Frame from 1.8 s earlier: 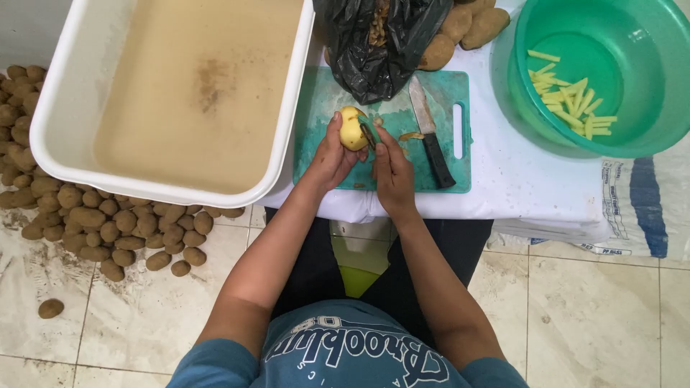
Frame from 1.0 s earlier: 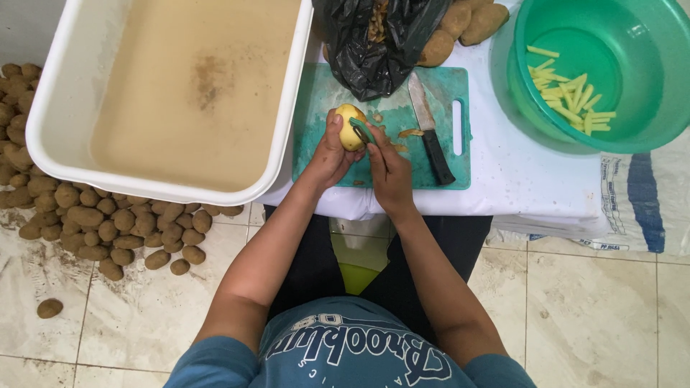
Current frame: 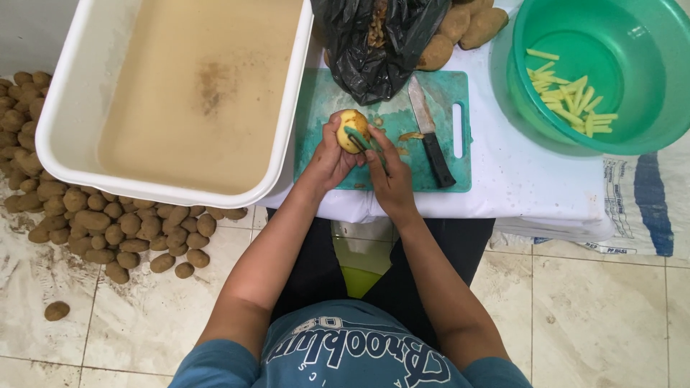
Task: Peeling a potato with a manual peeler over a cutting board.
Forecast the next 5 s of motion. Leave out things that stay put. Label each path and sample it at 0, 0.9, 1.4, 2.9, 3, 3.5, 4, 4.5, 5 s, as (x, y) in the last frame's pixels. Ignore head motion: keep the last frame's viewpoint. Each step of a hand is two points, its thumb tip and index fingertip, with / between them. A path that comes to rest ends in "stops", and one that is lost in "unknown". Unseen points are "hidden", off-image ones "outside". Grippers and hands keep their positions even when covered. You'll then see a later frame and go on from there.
partly peeled yellow potato: (353, 129) (353, 138) (354, 143) (356, 134) (356, 136) (356, 143) (356, 145) stops
left hand: (336, 115)/(355, 114) (341, 118)/(358, 115) (345, 125)/(363, 118) (348, 116)/(366, 101) (348, 118)/(366, 103) (350, 122)/(365, 103) (354, 125)/(368, 100) stops

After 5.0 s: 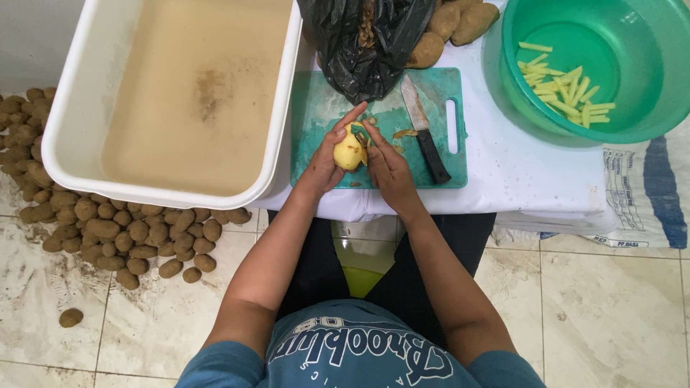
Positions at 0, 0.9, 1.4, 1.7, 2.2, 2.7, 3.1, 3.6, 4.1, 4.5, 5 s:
green vegetable peeler: (362, 137) (370, 132) (394, 128) (394, 128) (399, 121) (412, 119) (388, 129) (358, 138) (360, 141) (366, 134) (372, 127)
left hand: (345, 129)/(361, 103) (349, 136)/(369, 111) (338, 126)/(357, 98) (334, 123)/(352, 97) (356, 148)/(378, 134) (352, 145)/(374, 130) (345, 124)/(363, 110) (336, 116)/(351, 101) (343, 124)/(364, 109) (352, 122)/(371, 112) (356, 129)/(366, 122)
right hand: (374, 150)/(367, 124) (379, 143)/(368, 129) (401, 131)/(384, 118) (406, 135)/(390, 118) (412, 137)/(400, 121) (388, 140)/(406, 122) (397, 140)/(395, 130) (371, 149)/(367, 127) (373, 155)/(365, 135) (377, 147)/(375, 128) (381, 145)/(379, 129)

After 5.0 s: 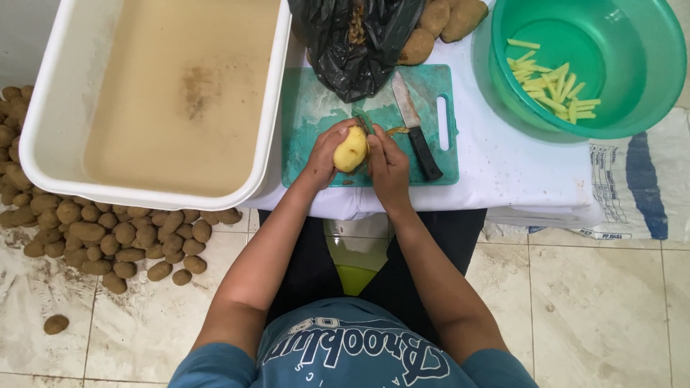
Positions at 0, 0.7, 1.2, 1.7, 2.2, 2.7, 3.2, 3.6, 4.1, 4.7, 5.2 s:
partly peeled yellow potato: (350, 149) (347, 151) (345, 150) (351, 154) (339, 134) (343, 130) (342, 131) (348, 138) (349, 142) stops
green vegetable peeler: (364, 125) (383, 125) (397, 116) (391, 116) (386, 122) (362, 130) (349, 139) (350, 142) (353, 141) (358, 137) (361, 134)
left hand: (348, 127)/(358, 119) (345, 139)/(372, 132) (344, 135)/(368, 123) (349, 139)/(370, 127) (330, 116)/(348, 104) (338, 120)/(341, 94) (321, 111)/(344, 96) (331, 114)/(358, 106) (333, 113)/(363, 112) (342, 119)/(363, 114) (345, 120)/(365, 115)
right hand: (374, 142)/(372, 127) (403, 131)/(384, 120) (389, 136)/(391, 124) (375, 137)/(390, 124) (381, 136)/(391, 123) (366, 145)/(368, 131) (362, 146)/(362, 120) (363, 153)/(364, 125) (366, 151)/(362, 125) (368, 150)/(363, 129) (370, 149)/(369, 131)

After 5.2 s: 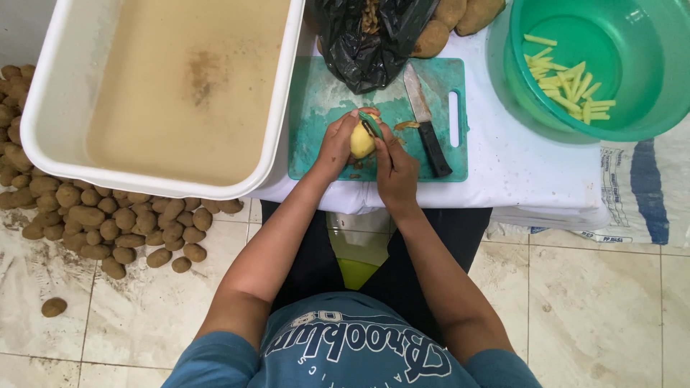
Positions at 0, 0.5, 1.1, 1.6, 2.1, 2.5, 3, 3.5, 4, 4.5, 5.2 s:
partly peeled yellow potato: (363, 138) (362, 138) (365, 137) (358, 132) (359, 123) (362, 125) (340, 125) (240, 49) (237, 82) (235, 101) (211, 54)
green vegetable peeler: (372, 128) (372, 128) (379, 123) (405, 116) (398, 119) (399, 116) (377, 118) (378, 121) (387, 118) stops
left hand: (356, 113)/(376, 109) (363, 109)/(377, 111) (366, 111)/(375, 124) (351, 104)/(374, 103) (374, 135)/(363, 88) (381, 141)/(358, 90) (362, 136)/(333, 96) (275, 65)/(234, 25) (249, 110)/(253, 92) (246, 108)/(245, 84) (197, 2)/(222, 30)
right hand: (381, 144)/(380, 125) (381, 144)/(380, 123) (389, 140)/(391, 122) (396, 131)/(402, 122) (393, 129)/(392, 131) (402, 128)/(395, 133) (380, 132)/(398, 108) (390, 134)/(391, 113) (397, 134)/(394, 117) stops

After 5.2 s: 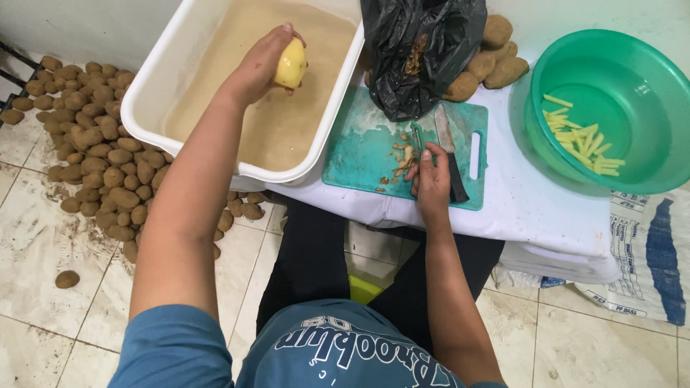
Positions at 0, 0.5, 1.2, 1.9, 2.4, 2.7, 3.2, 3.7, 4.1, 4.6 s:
partly peeled yellow potato: (289, 64) (304, 72) (278, 39) (269, 48) (413, 70) (400, 131) (396, 143) (398, 143) (399, 146) (402, 151)
green vegetable peeler: (418, 140) (417, 141) (418, 140) (418, 141) (432, 141) (434, 141) (424, 142) (417, 144) (413, 140) (420, 141)
left hand: (291, 24)/(301, 48) (292, 89)/(300, 67) (293, 28)/(273, 18) (281, 32)/(276, 30) (429, 63)/(409, 53) (400, 109)/(405, 115) (413, 158)/(406, 126) (412, 157)/(409, 125) (413, 161)/(411, 128) (412, 168)/(411, 135)
right hand: (427, 154)/(422, 145) (424, 154)/(421, 144) (424, 156)/(421, 146) (424, 156)/(422, 146) (444, 151)/(433, 142) (447, 149)/(434, 143) (437, 154)/(429, 147) (423, 152)/(428, 136) (418, 150)/(417, 134) (424, 151)/(422, 142)

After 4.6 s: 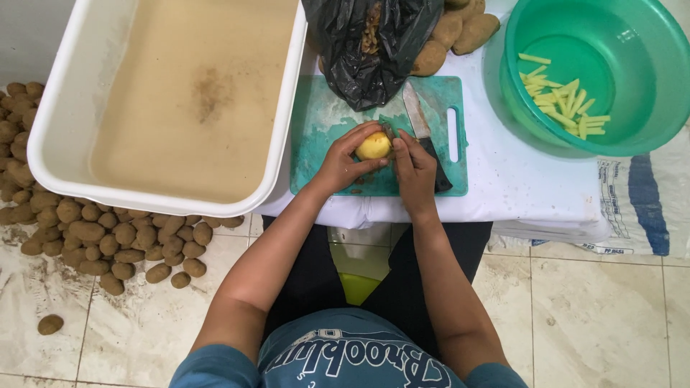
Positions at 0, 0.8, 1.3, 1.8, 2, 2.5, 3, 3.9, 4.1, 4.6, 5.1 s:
partly peeled yellow potato: (373, 147) (364, 134) (355, 128) (363, 156) (364, 162) (365, 163) (365, 163) (362, 154) (356, 143) (356, 134) (354, 135)
green vegetable peeler: (391, 131) (404, 132) (398, 129) (395, 131) (390, 132) (395, 128) (394, 127) (400, 125) (395, 128) (373, 142) (377, 144)
left hand: (387, 164)/(380, 127) (379, 150)/(368, 113) (366, 138)/(355, 105) (374, 156)/(383, 135) (372, 163)/(385, 142) (376, 165)/(389, 138) (376, 166)/(389, 136) (373, 156)/(375, 122) (363, 142)/(360, 113) (353, 125)/(349, 112) (337, 112)/(360, 101)
right hand: (397, 143)/(394, 132) (420, 135)/(398, 126) (401, 139)/(392, 139) (388, 153)/(400, 136) (394, 153)/(402, 138) (400, 149)/(406, 135) (399, 150)/(406, 136) (396, 147)/(389, 138) stops

